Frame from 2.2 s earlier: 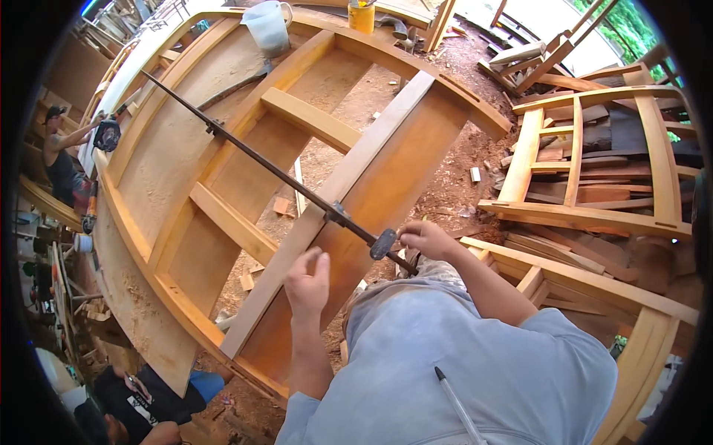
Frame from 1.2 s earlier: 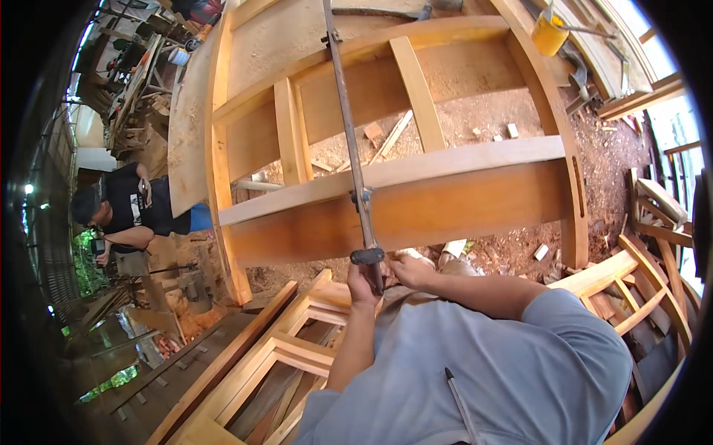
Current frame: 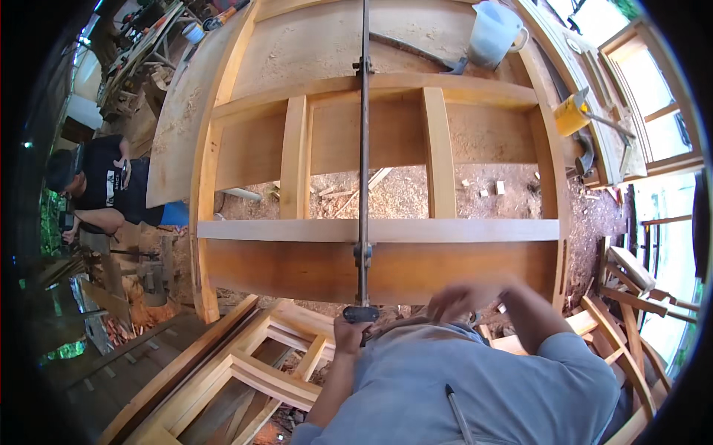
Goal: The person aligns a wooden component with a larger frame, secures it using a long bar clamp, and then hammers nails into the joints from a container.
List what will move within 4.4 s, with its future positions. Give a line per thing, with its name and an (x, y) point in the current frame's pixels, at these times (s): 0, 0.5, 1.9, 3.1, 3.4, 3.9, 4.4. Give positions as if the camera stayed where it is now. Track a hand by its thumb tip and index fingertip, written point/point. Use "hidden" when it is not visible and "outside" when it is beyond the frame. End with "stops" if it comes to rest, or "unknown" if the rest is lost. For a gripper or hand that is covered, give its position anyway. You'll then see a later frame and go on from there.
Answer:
claw hammer: (421, 53) (421, 53) (458, 220) (413, 196) (394, 235) (391, 237) (518, 255)
long metal bar clamp: (364, 167) (368, 170) (366, 188) stops
left hand: (371, 314)/(368, 313) (362, 333)/(359, 333) (316, 216)/(320, 211) (281, 186)/(277, 186) (283, 184)/(277, 182) (286, 181)/(277, 181) (347, 185)/(337, 164)
right hand: (439, 309)/(428, 305) (447, 48)/(453, 38) (389, 271)/(362, 268) (288, 260)/(294, 260) (307, 265)/(317, 271) (316, 263)/(323, 274) (494, 296)/(496, 289)

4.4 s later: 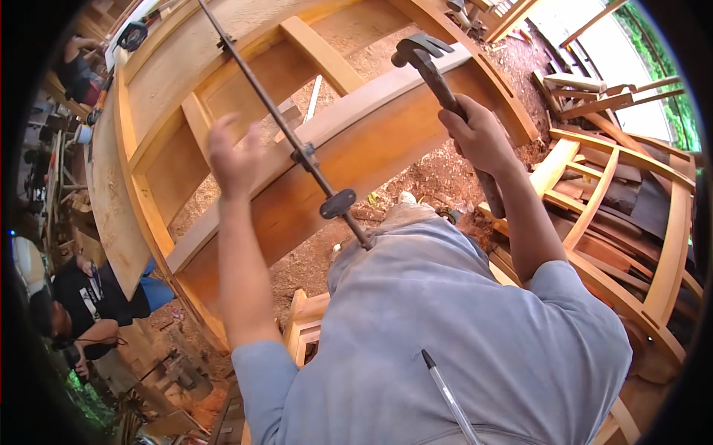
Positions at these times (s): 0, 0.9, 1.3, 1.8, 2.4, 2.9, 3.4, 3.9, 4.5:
claw hammer: (453, 109) (364, 134) (438, 174) (465, 173) (424, 150) (476, 156) (505, 134) (531, 127) (516, 135)
left hand: (255, 128)/(238, 120) (345, 132)/(324, 119) (349, 124)/(320, 94) (408, 93)/(376, 82) (409, 98)/(383, 91) (408, 97)/(384, 89) (418, 91)/(391, 85) (272, 148)/(262, 146) (255, 268)/(265, 250)
right hand: (440, 112)/(440, 112) (389, 124)/(397, 121) (442, 150)/(445, 161) (479, 143)/(476, 152) (444, 110)/(439, 116) (470, 143)/(473, 148) (493, 133)/(502, 136) (516, 107)/(513, 107) (512, 129)/(497, 138)

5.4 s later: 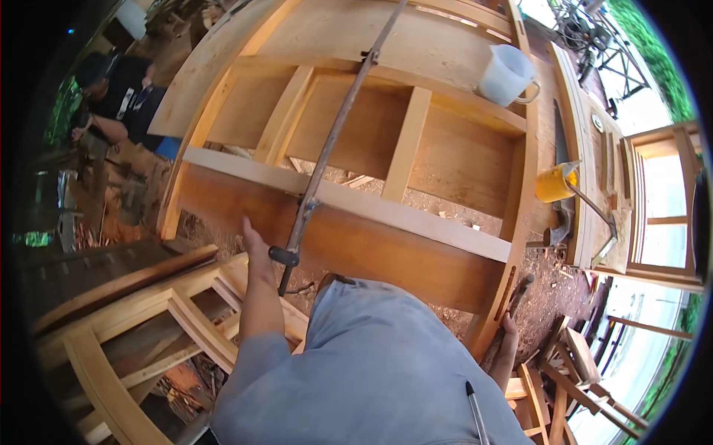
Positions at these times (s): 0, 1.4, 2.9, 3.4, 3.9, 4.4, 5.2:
claw hammer: (511, 311) (431, 279) (431, 279) (418, 293) (481, 336) stops
translucent plastic jug of nails: (506, 76) (506, 76) (506, 76) (506, 76) (504, 65) (468, 127) (469, 122)
long metal bar clamp: (330, 145) (334, 152) (330, 96) stops
left hand: (241, 211)/(252, 210) (310, 262)/(322, 275) (234, 234)/(229, 239) (455, 104)/(457, 83) (505, 66)/(501, 60) (461, 157)/(459, 156) (453, 133)/(449, 129)
right hand: (507, 312)/(496, 305) (329, 277)/(327, 277) (349, 311)/(351, 309) (433, 306)/(439, 301) (462, 349)/(468, 357) stops

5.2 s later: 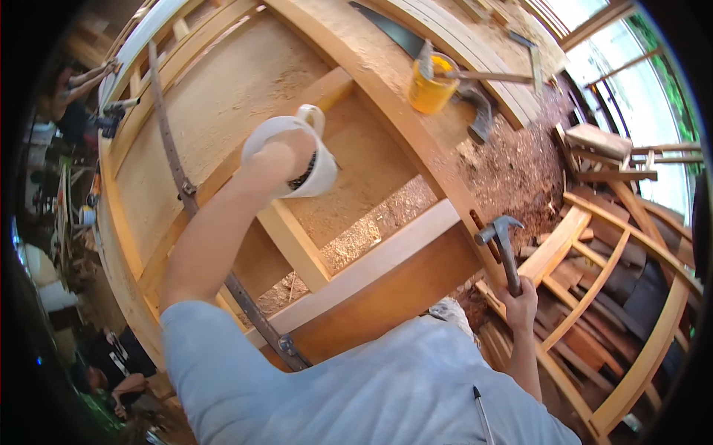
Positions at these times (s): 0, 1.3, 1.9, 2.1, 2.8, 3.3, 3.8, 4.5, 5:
claw hammer: (509, 265) (508, 273) (512, 272) (484, 267) (523, 266) (516, 281) (497, 258) (494, 251) (507, 254)
small metal nail: hidden hidden (397, 219) (398, 219) (395, 219) (440, 215) stops
left hand: (301, 162)/(295, 160) (391, 167)/(387, 172) (408, 226)/(404, 232) (410, 228)/(406, 235) (390, 213)/(386, 208) (428, 199)/(430, 196) (435, 203)/(435, 199) stops
right hand: (503, 288)/(512, 286) (496, 295)/(509, 295) (492, 294)/(492, 281) (479, 282)/(480, 267) (511, 290)/(510, 276) (500, 305)/(503, 302) (490, 287)/(491, 271) (496, 283)/(499, 266) (500, 286)/(505, 268)

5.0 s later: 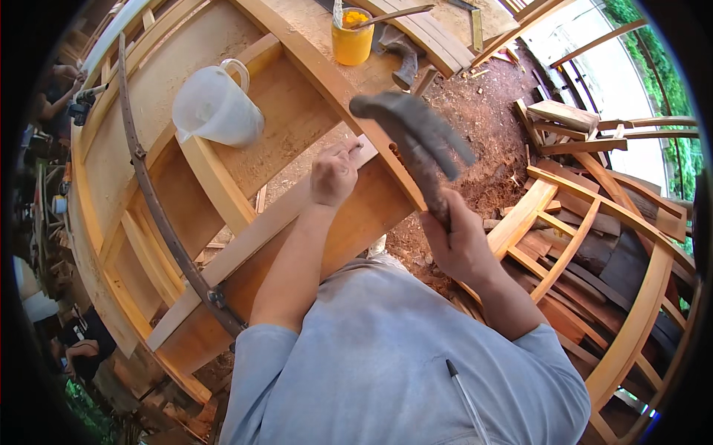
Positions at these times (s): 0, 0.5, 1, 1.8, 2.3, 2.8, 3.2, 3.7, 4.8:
claw hammer: (427, 178) (407, 183) (409, 181) (428, 187) (440, 192) (450, 190) (455, 197) (456, 196) (448, 195)
left hand: (356, 147)/(356, 147) (358, 151)/(358, 151) (355, 152)/(356, 150) (358, 164)/(340, 147) (348, 179)/(330, 161) (360, 182)/(330, 189) (358, 183)/(331, 187) (362, 184)/(366, 149) (362, 179)/(362, 153)
right hand: (423, 214)/(428, 196) (421, 212)/(425, 200) (416, 202)/(422, 195) (418, 192)/(418, 190) (428, 198)/(430, 198) (436, 210)/(439, 208) (440, 216)/(444, 212) (440, 217)/(445, 213) (435, 215)/(437, 210)

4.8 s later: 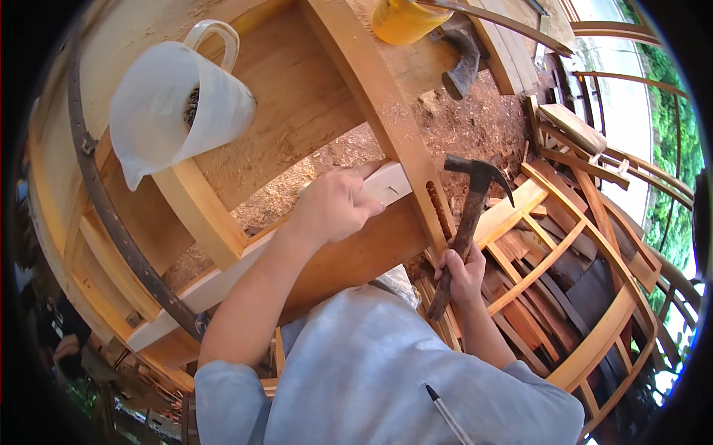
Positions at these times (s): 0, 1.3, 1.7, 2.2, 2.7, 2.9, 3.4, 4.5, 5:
claw hammer: (466, 228) (418, 242) (426, 246) (464, 240) (466, 226) (463, 219) (450, 245) (510, 259) (558, 358)
left hand: (379, 207)/(382, 167) (385, 196)/(377, 168) (384, 191)/(374, 171) (383, 199)/(371, 178) (380, 210)/(371, 190) (381, 204)/(371, 186) (384, 189)/(369, 175) (386, 182)/(369, 166) (386, 182)/(370, 166)
right hand: (448, 249)/(449, 240) (412, 271)/(419, 260) (418, 270)/(422, 260) (443, 256)/(447, 248) (451, 245)/(452, 236) (448, 251)/(449, 236) (437, 289)/(441, 280) (465, 294)/(467, 294) (480, 314)/(476, 313)

